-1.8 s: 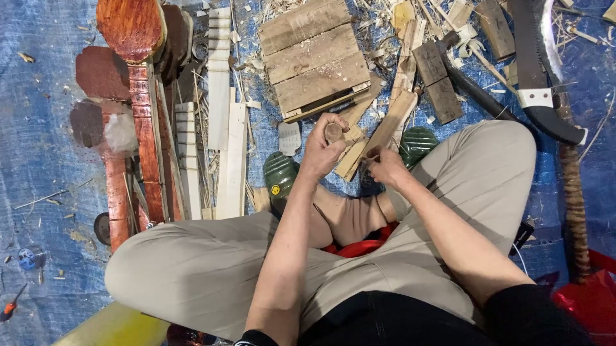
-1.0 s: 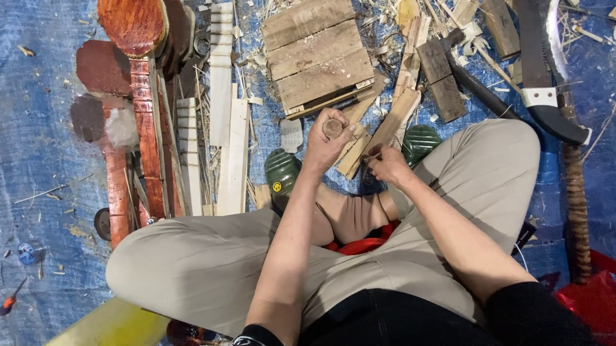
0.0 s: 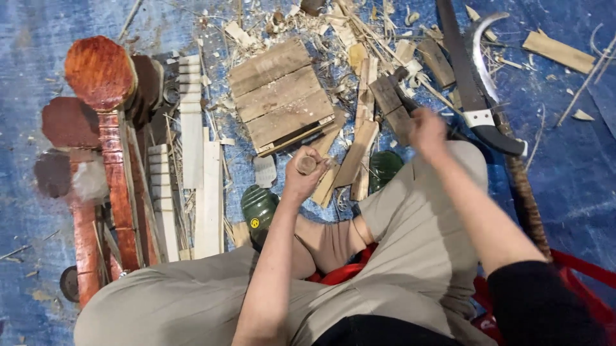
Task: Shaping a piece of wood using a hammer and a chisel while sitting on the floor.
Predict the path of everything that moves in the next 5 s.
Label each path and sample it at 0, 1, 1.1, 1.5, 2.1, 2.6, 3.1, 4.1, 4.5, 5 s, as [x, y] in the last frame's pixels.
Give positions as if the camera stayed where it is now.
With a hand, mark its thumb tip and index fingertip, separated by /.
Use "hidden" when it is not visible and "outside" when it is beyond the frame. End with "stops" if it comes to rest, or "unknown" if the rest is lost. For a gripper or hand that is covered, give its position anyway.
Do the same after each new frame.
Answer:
wooden-handled chisel: [307, 165] [319, 163] [321, 162] [319, 162] [325, 157] [327, 157] [324, 161] [293, 155] [297, 157] [311, 158]
claw hammer with black handle: [414, 108] [417, 62] [409, 68] [346, 184] [376, 214] [353, 211] [338, 192] [385, 200] [395, 206] [395, 206]
left hand: [330, 160]/[320, 159] [333, 164]/[326, 157] [335, 164]/[327, 157] [337, 162]/[332, 150] [338, 157]/[331, 150] [342, 159]/[334, 154] [338, 163]/[336, 153] [313, 153]/[305, 150] [319, 150]/[308, 150] [334, 154]/[324, 154]
right hand: [415, 125]/[415, 115] [428, 98]/[431, 92] [417, 118]/[415, 102] [357, 202]/[369, 197] [369, 197]/[382, 199] [364, 203]/[385, 194] [353, 201]/[363, 191] [377, 208]/[385, 202] [383, 210]/[391, 208] [382, 211]/[390, 209]

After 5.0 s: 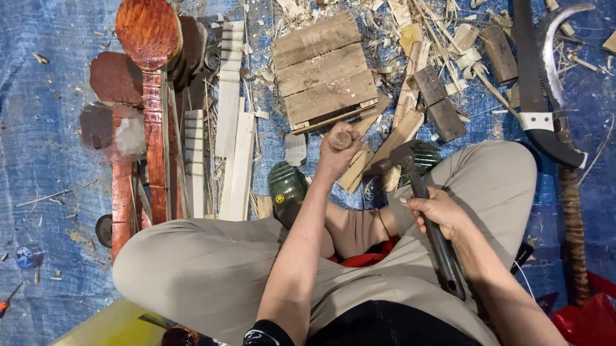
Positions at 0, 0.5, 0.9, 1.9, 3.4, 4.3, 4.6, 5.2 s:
wooden-handled chisel: [342, 140] [345, 142] [348, 142] [359, 142] [314, 152] [314, 150] [317, 149] [331, 151]
claw hammer with black handle: [424, 200] [422, 200] [421, 200] [413, 167] [408, 191] stops
left hand: [366, 139]/[356, 138] [368, 139]/[358, 138] [371, 141]/[362, 139] [377, 140]/[375, 128] [315, 145]/[303, 142] [330, 143]/[318, 141] [335, 144]/[323, 141] [348, 144]/[340, 140]
right hand: [407, 205]/[415, 204] [405, 205]/[413, 202] [404, 205]/[411, 203] [402, 193]/[414, 183] [389, 189]/[395, 192] stops

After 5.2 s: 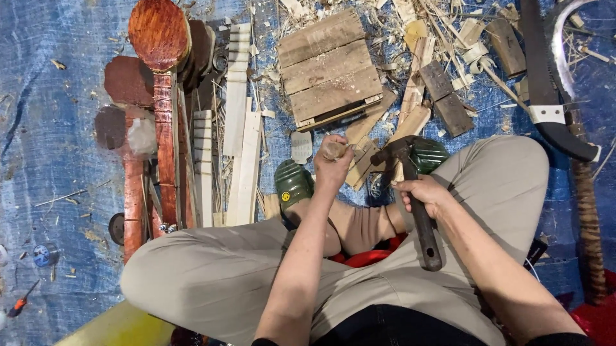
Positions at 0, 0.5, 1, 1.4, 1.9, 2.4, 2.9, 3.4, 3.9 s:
wooden-handled chisel: [335, 151] [346, 144] [353, 141] [343, 147] [328, 140] [327, 143] [326, 145] [332, 149] [335, 149]
claw hammer with black handle: [414, 189] [436, 153] [417, 149] [392, 161] [428, 190] [424, 192] stops
left hand: [352, 144]/[344, 140] [362, 139]/[357, 141] [368, 144]/[361, 135] [360, 149]/[353, 138] [342, 139]/[336, 130] [344, 138]/[336, 133] [345, 136]/[337, 136] [351, 140]/[343, 140] [356, 142]/[345, 140]
right hand: [393, 187]/[400, 188] [395, 190]/[412, 178] [399, 185]/[413, 168] [393, 180]/[406, 173] [412, 195]/[420, 195] [407, 192]/[412, 193] stops

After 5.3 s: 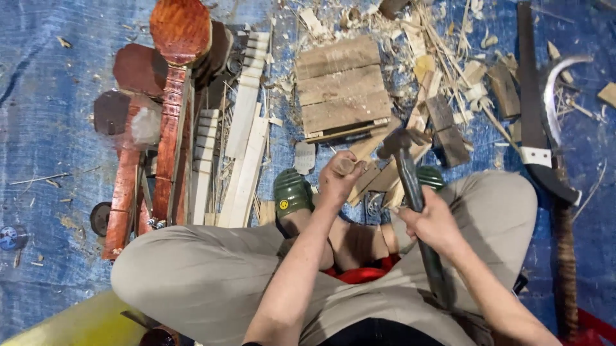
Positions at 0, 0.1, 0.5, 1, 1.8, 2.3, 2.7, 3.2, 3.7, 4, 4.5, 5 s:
wooden-handled chisel: [345, 166] [346, 166] [349, 164] [356, 165] [319, 159] [330, 165] [339, 167] [352, 163] [356, 165] [350, 160] [339, 155] [327, 154]
claw hammer with black handle: [415, 197] [420, 183] [391, 186] [444, 192] [419, 217] [417, 216] [413, 208] [397, 193] [535, 228] [409, 196] [408, 227] [383, 219]
left hand: [364, 165]/[355, 161] [365, 164]/[355, 159] [365, 163]/[359, 163] [372, 165]/[364, 164] [331, 150]/[320, 150] [350, 162]/[339, 159] [364, 168]/[354, 160] [369, 162]/[363, 159] [373, 166]/[365, 161] [344, 156]/[354, 154] [358, 156]/[350, 154] [352, 155]/[340, 147]
right hand: [401, 211]/[408, 206] [402, 209]/[412, 201] [391, 208]/[401, 201] [415, 201]/[422, 217] [404, 222]/[409, 222] [400, 217]/[406, 218] [397, 215]/[404, 214] [398, 220]/[410, 209] [427, 223]/[453, 226] [400, 221]/[407, 213] [389, 220]/[397, 228] [367, 220]/[376, 223]

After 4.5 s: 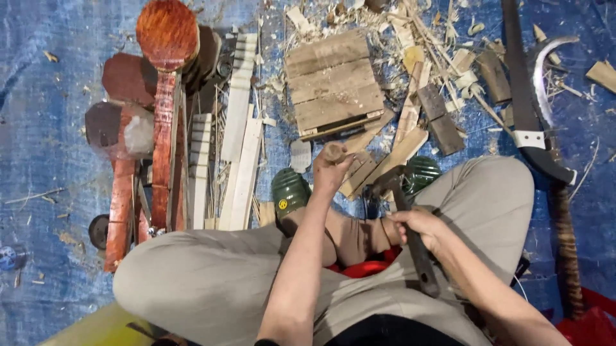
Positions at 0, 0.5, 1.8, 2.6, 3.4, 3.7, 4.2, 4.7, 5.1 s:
wooden-handled chisel: [334, 153] [322, 152] [336, 163] [342, 150] [335, 160] [317, 152] [322, 154] [330, 159] [334, 156]
claw hammer with black handle: [407, 221] [382, 214] [402, 172] [485, 185] [378, 180] [417, 201] [419, 204] [414, 201] [410, 201]
left hand: [353, 152]/[346, 151] [347, 151]/[335, 144] [354, 158]/[345, 155] [362, 147]/[352, 148] [348, 155]/[346, 161] [332, 145]/[327, 142] [344, 149]/[334, 148] [350, 153]/[345, 151] [353, 159]/[347, 151]
right hand: [388, 215]/[397, 222] [367, 217]/[375, 219] [385, 212]/[397, 193] [401, 196]/[424, 190] [382, 210]/[389, 194] [400, 214]/[410, 214] [403, 211]/[410, 210] [402, 214]/[407, 209] [387, 207]/[385, 168]

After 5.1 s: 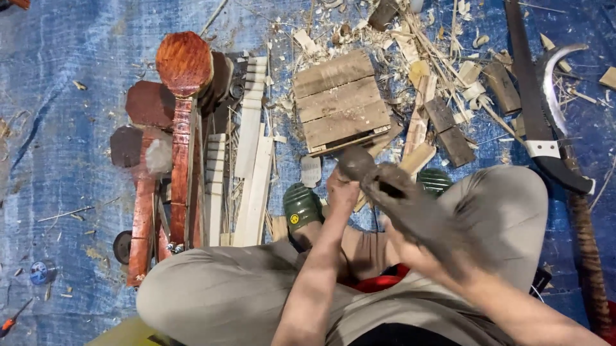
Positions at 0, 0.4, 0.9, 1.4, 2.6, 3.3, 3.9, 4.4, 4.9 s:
wooden-handled chisel: [341, 173] [345, 170] [346, 173] [321, 172] [332, 178] [338, 179] [339, 174] [341, 173] [317, 164]
claw hammer with black handle: [414, 216] [388, 195] [395, 197] [417, 224] [402, 219] [374, 198] [373, 189] [380, 192] [421, 216]
left hand: [359, 176]/[354, 168] [357, 173]/[352, 176] [366, 168]/[358, 159] [328, 160]/[319, 162] [349, 168]/[343, 166] [363, 175]/[358, 173] [360, 170]/[354, 166] [360, 169]/[357, 167] [333, 155]/[324, 156]
right hand: [391, 223]/[387, 185] [384, 226]/[394, 216] [389, 220]/[399, 214] [403, 230]/[408, 231] [392, 231]/[397, 229] [381, 225]/[390, 211] [384, 220]/[393, 202] [394, 217]/[402, 204] [409, 226]/[413, 222]

